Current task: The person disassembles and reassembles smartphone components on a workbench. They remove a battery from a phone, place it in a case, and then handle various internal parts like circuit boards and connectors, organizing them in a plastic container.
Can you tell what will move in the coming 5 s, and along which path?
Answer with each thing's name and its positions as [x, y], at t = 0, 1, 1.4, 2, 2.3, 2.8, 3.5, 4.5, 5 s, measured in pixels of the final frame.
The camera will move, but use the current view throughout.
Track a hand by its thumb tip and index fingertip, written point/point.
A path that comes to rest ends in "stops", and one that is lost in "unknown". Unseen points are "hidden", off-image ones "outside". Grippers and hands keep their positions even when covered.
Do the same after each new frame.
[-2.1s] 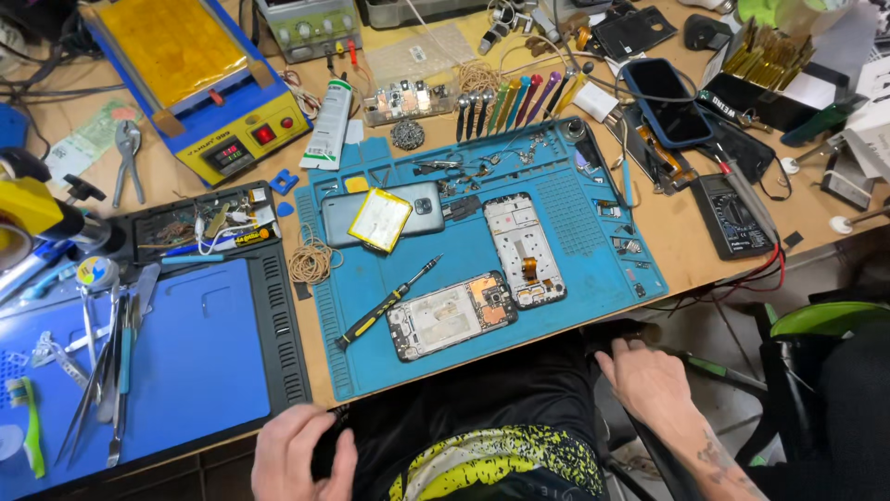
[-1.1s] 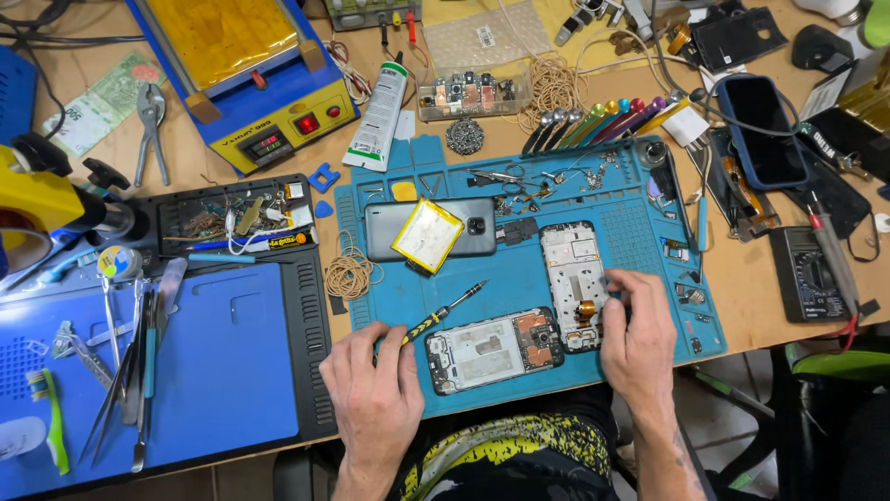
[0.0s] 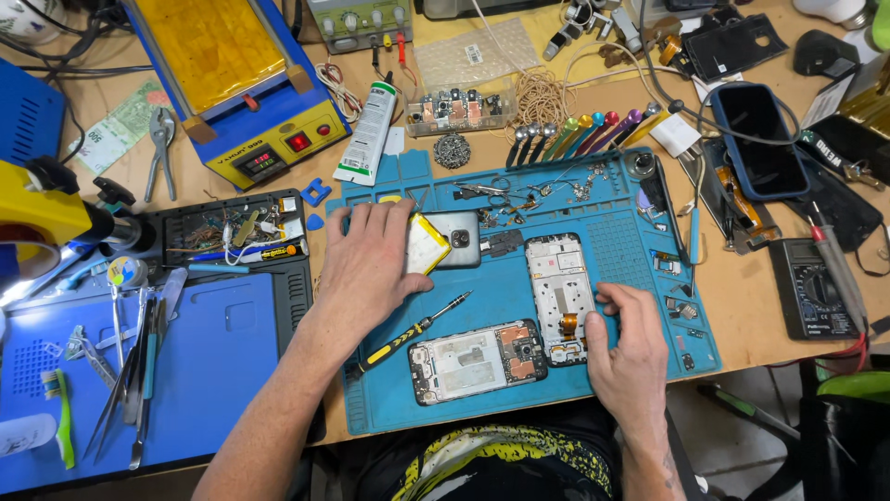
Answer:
yellow-edged phone battery: [423, 244] [473, 329] [475, 341] [475, 354] [480, 359] [498, 352] [504, 342] [367, 176] [378, 220]
dark grey phone back cover: [442, 239] [492, 323] [502, 331] [502, 348] [511, 351] [530, 340] [540, 329] [385, 172] [391, 222]
left hand: [432, 291]/[409, 204] [471, 328]/[461, 333] [476, 340]/[478, 331] [476, 351]/[484, 334] [481, 356]/[488, 336] [500, 355]/[495, 342] [507, 344]/[496, 321] [368, 170]/[369, 146] [380, 218]/[380, 202]
right hand: [596, 312]/[599, 288] [527, 274]/[517, 283] [523, 307]/[511, 281] [563, 312]/[526, 252] [555, 342]/[544, 251] [592, 309]/[554, 250] [576, 300]/[561, 248] [607, 312]/[590, 287] [600, 310]/[587, 288]

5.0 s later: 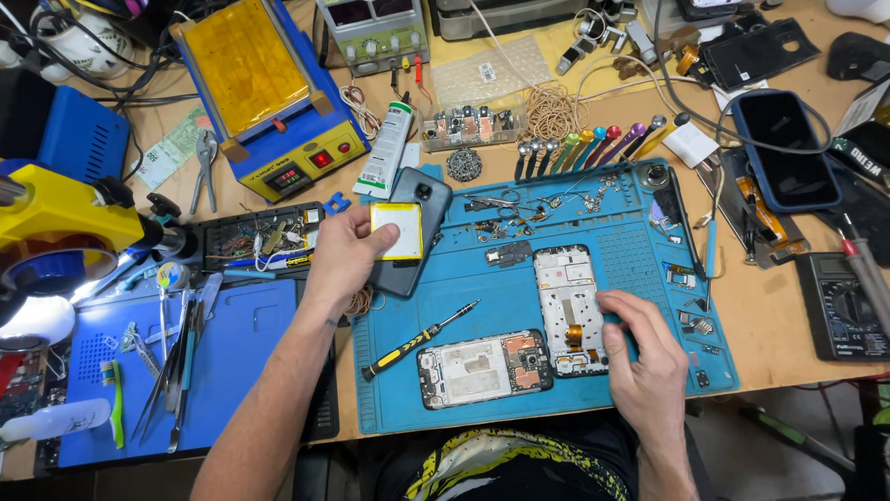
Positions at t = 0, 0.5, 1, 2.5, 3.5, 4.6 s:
worn silver phone midframe: [484, 369] [484, 369] [484, 369] [501, 359] [438, 340] [408, 333]
copper-shielded phone motherboard: [526, 360] [526, 360] [526, 360] [526, 343] [473, 309] [435, 310]
left hand: [398, 229]/[399, 213] [397, 225]/[365, 226] [390, 312]/[371, 303] [514, 382]/[477, 339] [457, 350]/[413, 322] [436, 350]/[373, 317]
right hand: [610, 323]/[599, 301] [606, 324]/[601, 303] [603, 328]/[602, 307] [533, 371]/[558, 333] [480, 314]/[492, 315] [439, 315]/[455, 313]

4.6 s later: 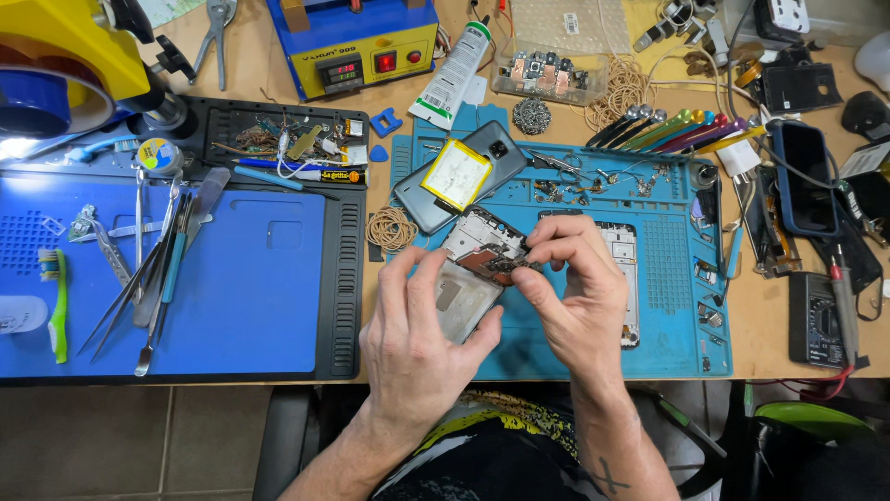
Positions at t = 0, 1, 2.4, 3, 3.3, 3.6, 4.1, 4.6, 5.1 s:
worn silver phone midframe: [466, 278] [452, 275] [360, 269] [476, 299] [529, 329] [527, 328] [512, 329] stops
copper-shielded phone motherboard: [498, 259] [515, 299] [457, 167] stops
small black speaker module: [559, 214] [559, 214] [559, 214] [559, 214] [559, 214] [559, 214] [561, 217] [546, 230] [535, 243]
left hand: [491, 301]/[439, 254] [476, 298]/[413, 254] [400, 305]/[317, 252] [491, 338]/[449, 271] [531, 359]/[531, 299] [528, 361]/[535, 300] [541, 251]/[543, 218] [528, 239]/[518, 230] [472, 209]/[436, 164]
right hand: [519, 264]/[530, 266] [508, 309]/[540, 328] [473, 175]/[484, 166] [582, 263]/[591, 231] [601, 323]/[655, 273] [580, 333]/[633, 276] [587, 320]/[626, 277] [592, 318]/[629, 275] [587, 316]/[621, 277]

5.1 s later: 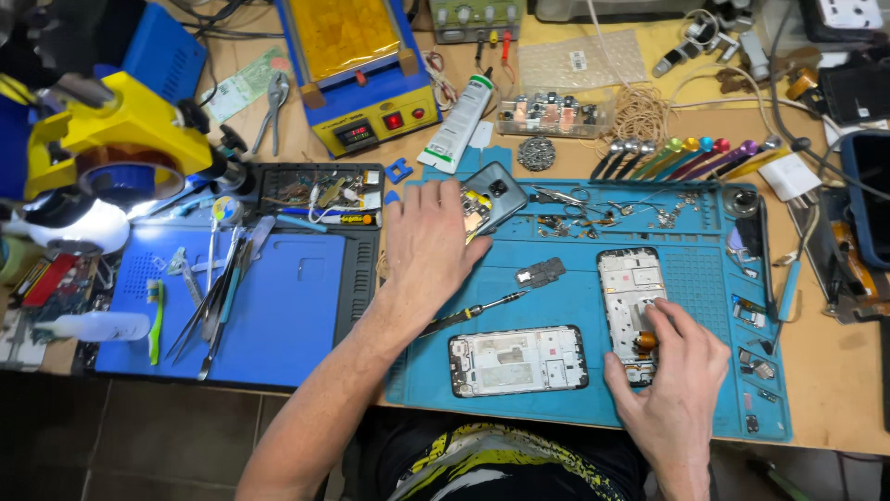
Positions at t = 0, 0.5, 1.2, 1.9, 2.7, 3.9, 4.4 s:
yellow-edged phone battery: [474, 212] [490, 212] [455, 266] [239, 303] [271, 336] [266, 377] [249, 348]
dark grey phone back cover: [484, 206] [500, 202] [482, 259] [308, 315] [283, 329] stops
copper-shielded phone motherboard: [473, 210] [462, 233] [444, 271] [239, 324] [278, 318] [305, 286] [303, 284]
phone screen assembly with orange flex cable: [636, 315] [637, 317] [593, 341] stops
left hand: [490, 244]/[450, 204] [487, 241]/[465, 201] [449, 302]/[438, 259] [257, 337]/[229, 312] [274, 347]/[246, 299] [293, 393]/[258, 385] [283, 358]/[234, 355]
right hand: [611, 354]/[647, 313] [610, 355]/[651, 308] [516, 267]/[464, 223] [310, 273]/[314, 250] [290, 346]/[258, 290] [342, 281]/[285, 277] [492, 226]/[490, 206]

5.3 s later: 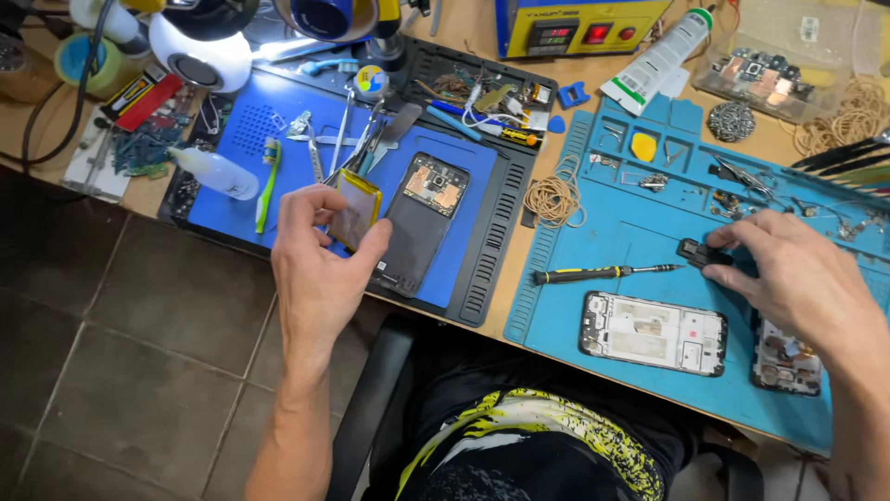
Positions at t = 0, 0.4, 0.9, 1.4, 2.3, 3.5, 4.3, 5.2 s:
yellow-edged phone battery: [353, 210] [350, 209] [335, 235] [300, 223] [383, 178] [379, 189] [388, 202] [388, 202]
small black speaker module: [702, 255] [699, 249] [557, 259] [386, 271] [414, 269] [402, 256] [436, 266] [436, 266]
phone screen assembly with orange flex cable: [786, 348] [786, 348] [786, 348] [786, 348] [786, 348] [786, 348] [824, 326] [803, 318]
left hand: [381, 230]/[343, 208] [381, 226]/[340, 205] [363, 258]/[323, 231] [331, 241]/[292, 221] [404, 198]/[369, 189] [402, 210]/[364, 196] [632, 351]/[634, 327] [676, 354]/[663, 321]
right hand: [712, 274]/[720, 247] [720, 261]/[718, 234] [480, 211]/[428, 216] [381, 256]/[370, 250] [418, 294]/[409, 263] [407, 260]/[416, 243] [775, 364]/[820, 336] [863, 397]/[889, 356]

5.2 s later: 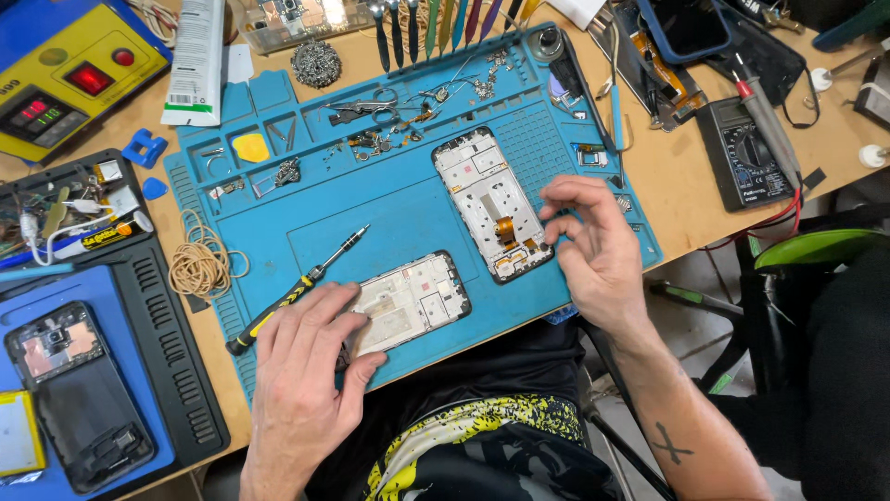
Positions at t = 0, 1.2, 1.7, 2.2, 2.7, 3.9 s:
left hand: [381, 351]/[362, 322] [388, 353]/[336, 311] [385, 357]/[344, 325] [384, 355]/[347, 327] [311, 357]/[299, 347] [372, 352]/[367, 322]
right hand: [570, 242]/[550, 201] [573, 248]/[554, 212] [573, 247]/[548, 211] [571, 246]/[549, 213] [566, 243]/[554, 214] [559, 237]/[536, 223]

